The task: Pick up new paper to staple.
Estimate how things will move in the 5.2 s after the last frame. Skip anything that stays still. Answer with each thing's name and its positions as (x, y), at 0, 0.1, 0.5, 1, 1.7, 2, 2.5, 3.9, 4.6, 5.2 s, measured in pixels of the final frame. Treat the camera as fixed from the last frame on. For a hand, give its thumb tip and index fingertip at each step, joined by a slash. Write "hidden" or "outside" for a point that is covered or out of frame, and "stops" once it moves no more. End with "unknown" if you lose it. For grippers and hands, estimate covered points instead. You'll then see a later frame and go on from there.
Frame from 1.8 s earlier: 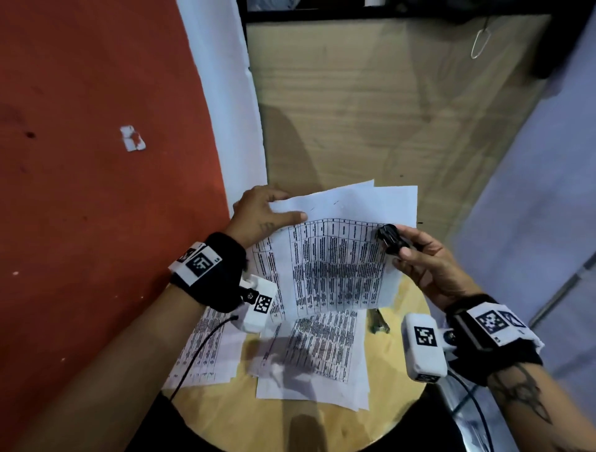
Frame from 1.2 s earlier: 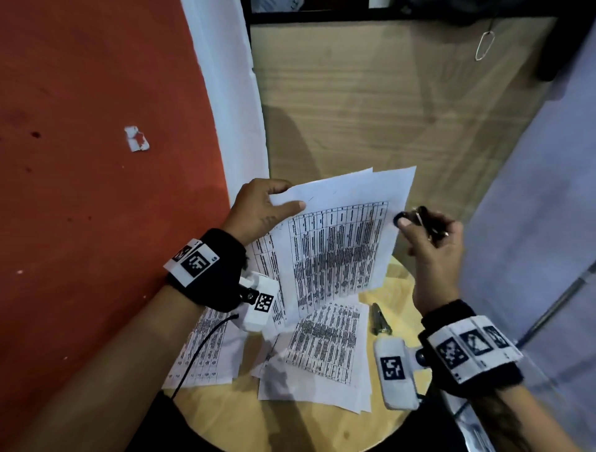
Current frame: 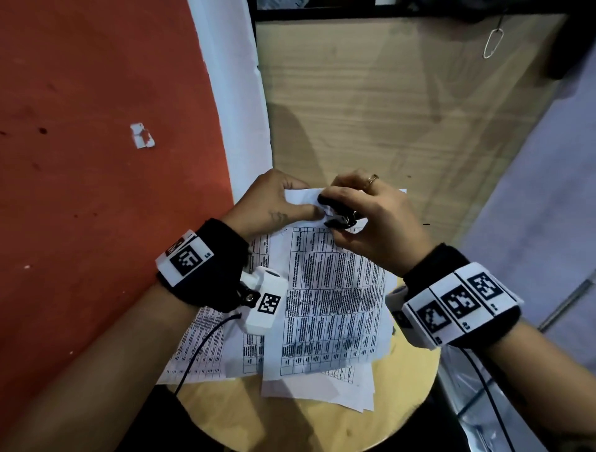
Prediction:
small black stapler: (338, 213) (339, 214) (339, 218) (339, 216) (350, 204) (346, 210) (350, 219) (345, 215) (340, 223) (340, 226)
set of printed sheets: (326, 284) (327, 285) (324, 285) (312, 294) (337, 260) (327, 239) (314, 253) (320, 282) (312, 290) (313, 290)
left hand: (329, 210)/(321, 208) (332, 209)/(324, 208) (333, 213)/(321, 213) (333, 221)/(325, 212) (335, 195)/(319, 200) (332, 190)/(321, 192) (312, 198)/(295, 192) (334, 212)/(323, 214) (333, 216)/(337, 214) (323, 225)/(331, 222)
right hand: (334, 228)/(321, 195) (334, 228)/(321, 197) (335, 225)/(321, 203) (327, 217)/(323, 206) (333, 214)/(335, 188) (331, 212)/(334, 196) (337, 235)/(337, 208) (339, 223)/(331, 195) (337, 225)/(326, 206) (333, 222)/(331, 215)

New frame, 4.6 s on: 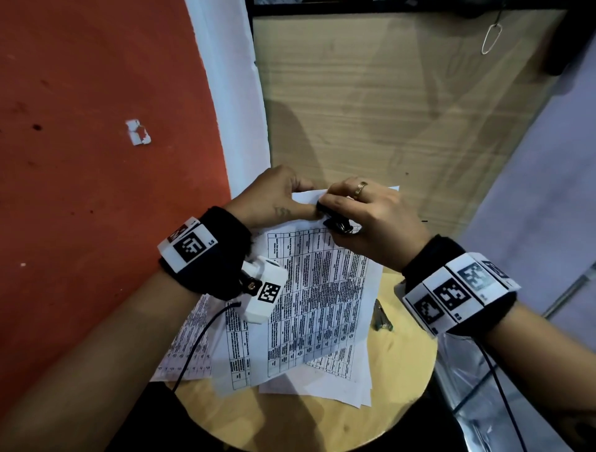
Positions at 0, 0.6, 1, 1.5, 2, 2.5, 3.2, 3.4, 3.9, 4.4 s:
small black stapler: (337, 220) (337, 223) (360, 200) (376, 203) (359, 195) (357, 193) (360, 200) (376, 226) (363, 231) (340, 230)
set of printed sheets: (309, 287) (310, 287) (306, 283) (312, 275) (309, 272) (308, 275) (305, 269) (307, 264) (290, 266) (272, 257)
left hand: (330, 212)/(334, 210) (320, 222)/(328, 219) (320, 213)/(317, 213) (321, 212)/(319, 212) (328, 207)/(328, 208) (330, 202)/(323, 210) (319, 209)/(309, 216) (304, 202)/(296, 207) (298, 203)/(292, 202) (272, 208)/(271, 199)
right hand: (334, 221)/(322, 203) (329, 219)/(328, 211) (337, 211)/(348, 166) (336, 203)/(359, 199) (321, 204)/(342, 187) (324, 208)/(348, 192) (334, 205)/(356, 188) (353, 226)/(373, 215) (333, 239)/(357, 224) (312, 242)/(328, 222)

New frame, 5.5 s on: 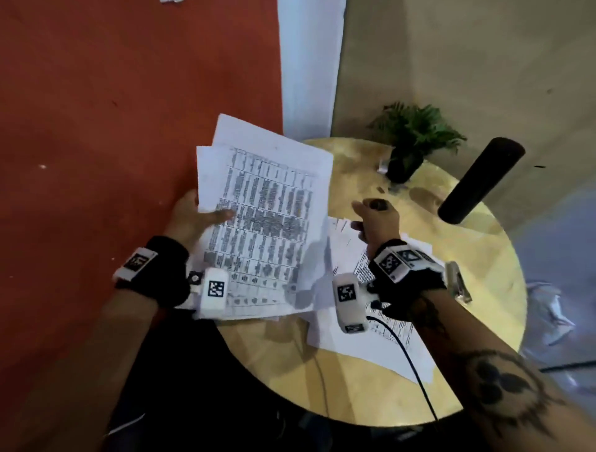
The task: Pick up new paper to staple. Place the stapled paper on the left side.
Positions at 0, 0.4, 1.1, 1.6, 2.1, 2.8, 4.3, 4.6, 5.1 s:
small black stapler: (377, 205) (383, 309) (374, 321) (371, 320) (451, 292) (575, 233) outside (568, 173) (554, 181)
set of printed sheets: (263, 219) (238, 244) (242, 269) stops
set of printed sheets: (372, 312) (372, 312) (372, 312) (393, 286) (405, 269) (486, 266) outside outside hidden
left hand: (239, 214)/(225, 198) (218, 233)/(199, 211) (349, 265)/(329, 253) (361, 256)/(352, 258) (357, 244)/(357, 235) (387, 194)/(326, 129) (489, 155)/(464, 140) (493, 152)/(493, 166) (508, 160)/(505, 169)
right hand: (353, 204)/(364, 204) (370, 319)/(371, 318) (364, 331)/(366, 320) (363, 331)/(367, 323) (425, 285)/(432, 289) (511, 226)/(550, 219) outside (489, 196)/(575, 124) (531, 195)/(539, 122)

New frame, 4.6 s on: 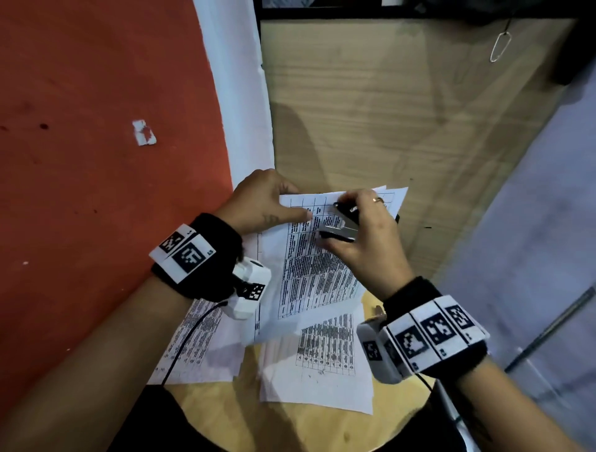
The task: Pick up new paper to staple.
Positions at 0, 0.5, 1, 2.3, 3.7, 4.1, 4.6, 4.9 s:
small black stapler: (342, 222) (329, 225) (327, 224) (327, 217) (346, 203) (353, 204) (356, 205) (350, 199)
set of printed sheets: (317, 263) (314, 277) (310, 280) (304, 271) (308, 268) (306, 259) (302, 255) (308, 271)
left hand: (314, 216)/(304, 221) (315, 219)/(302, 221) (316, 225)/(305, 221) (304, 226)/(305, 219) (324, 209)/(309, 218) (320, 216)/(311, 225) (315, 221)/(313, 224) (321, 220)/(313, 223)
right hand: (315, 236)/(336, 201) (324, 232)/(313, 202) (323, 227)/(316, 206) (318, 230)/(312, 209) (313, 211)/(330, 205) (315, 225)/(329, 214) (319, 226)/(332, 219) (320, 221)/(330, 210)

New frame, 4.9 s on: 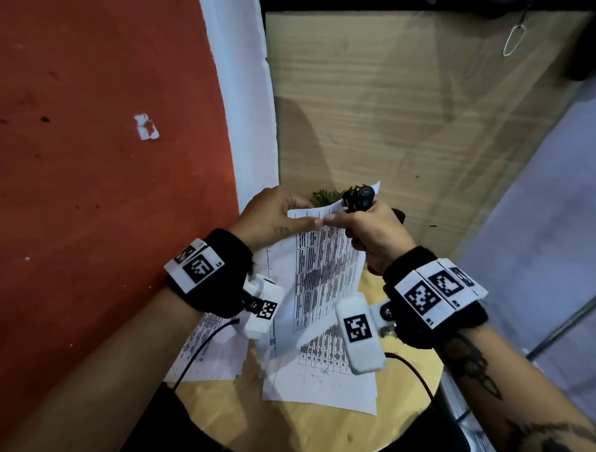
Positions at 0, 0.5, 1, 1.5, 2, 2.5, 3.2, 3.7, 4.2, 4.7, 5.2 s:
small black stapler: (359, 198) (361, 235) (342, 201) (363, 198) (380, 193) (362, 206) (349, 212) (342, 209) (347, 210) (340, 217) (352, 212)
set of printed sheets: (315, 272) (309, 265) (316, 259) (316, 264) (316, 264) (312, 272) (320, 282) (317, 285) (318, 285) (314, 297) (323, 295)
left hand: (329, 219)/(320, 222) (310, 208)/(289, 214) (313, 205)/(297, 203) (333, 221)/(329, 221) (329, 209)/(319, 212) (327, 205)/(316, 206) (339, 207)/(330, 209) (330, 202)/(314, 205) (342, 205)/(324, 206) (333, 220)/(322, 218) (333, 216)/(339, 209)
right hand: (326, 220)/(338, 208) (349, 244)/(355, 235) (314, 212)/(335, 190) (332, 213)/(356, 190) (344, 204)/(367, 189) (348, 204)/(351, 189) (341, 231)/(339, 194) (337, 227)/(331, 189) (339, 229)/(334, 195) (338, 230)/(335, 208) (337, 221)/(338, 205)

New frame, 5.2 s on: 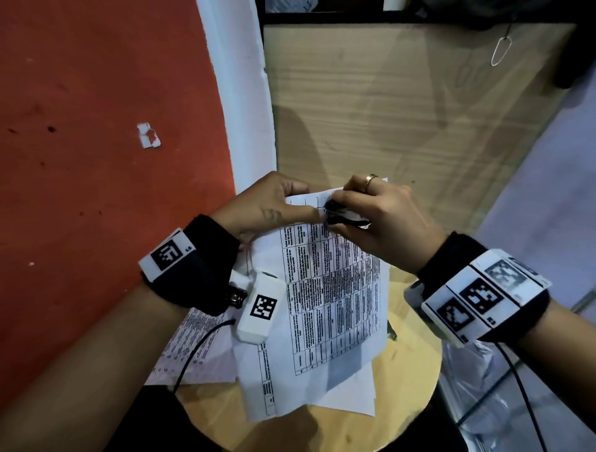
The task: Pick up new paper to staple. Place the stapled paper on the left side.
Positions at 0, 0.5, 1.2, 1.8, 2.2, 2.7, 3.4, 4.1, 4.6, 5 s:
small black stapler: (346, 214) (357, 210) (369, 222) (345, 247) (371, 220) (348, 239) (335, 365) (337, 369) (334, 368) (344, 360)
set of printed sheets: (319, 294) (319, 288) (298, 257) (296, 256) (320, 231) (263, 237) (201, 317) (210, 313) stops
set of printed sheets: (349, 393) (349, 393) (349, 393) (349, 393) (349, 393) (349, 393) (349, 393) (349, 393) (339, 286) (338, 287)
left hand: (327, 219)/(333, 212) (329, 211)/(331, 210) (297, 191)/(290, 198) (284, 211)/(283, 210) (246, 209)/(247, 200) (218, 242)/(215, 231) (176, 307)/(161, 302) (299, 315)/(287, 322) (300, 317)/(284, 317) (299, 324)/(294, 319)
right hand: (331, 223)/(332, 208) (333, 221)/(338, 193) (348, 224)/(359, 218) (332, 266)/(331, 237) (370, 233)/(360, 209) (347, 243)/(346, 233) (328, 360)/(335, 368) (334, 364)/(337, 364) (330, 363)/(335, 364) (337, 344)/(337, 353)

